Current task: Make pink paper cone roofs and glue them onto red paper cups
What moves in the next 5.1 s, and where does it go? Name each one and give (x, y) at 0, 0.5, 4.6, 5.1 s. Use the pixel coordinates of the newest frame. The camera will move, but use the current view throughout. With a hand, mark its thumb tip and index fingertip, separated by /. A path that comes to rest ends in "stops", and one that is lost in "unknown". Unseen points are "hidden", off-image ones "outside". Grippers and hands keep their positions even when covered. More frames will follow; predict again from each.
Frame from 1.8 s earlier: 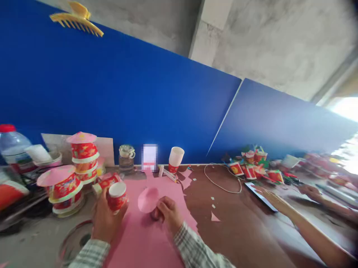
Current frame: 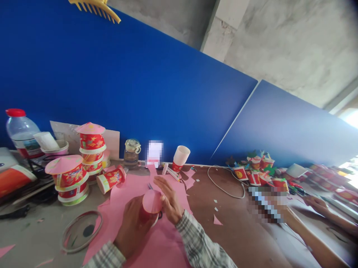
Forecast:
pink paper cone roof: (153, 201) (148, 208) hidden hidden
right hand: (159, 200)/(152, 182) (141, 216)/(140, 197) (190, 166)/(187, 172) (183, 169)/(184, 174)

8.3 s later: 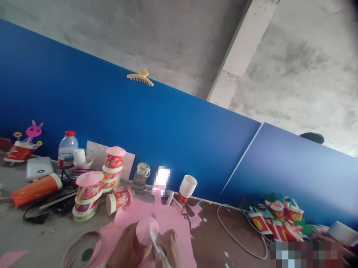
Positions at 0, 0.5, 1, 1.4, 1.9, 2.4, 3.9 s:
right hand: (158, 251)/(152, 246) (160, 247)/(154, 246) (160, 247)/(155, 246) (161, 248)/(154, 248) (164, 252)/(159, 250) (160, 252)/(157, 246) (164, 248)/(159, 247)

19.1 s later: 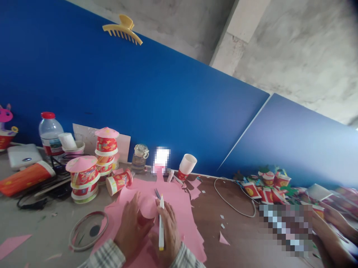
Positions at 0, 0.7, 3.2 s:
red paper cup: (145, 220) hidden (151, 214)
white pen with yellow end: (162, 223) (164, 221) (167, 211)
right hand: (150, 235)/(160, 208) (153, 233)/(163, 206) (159, 216)/(162, 199)

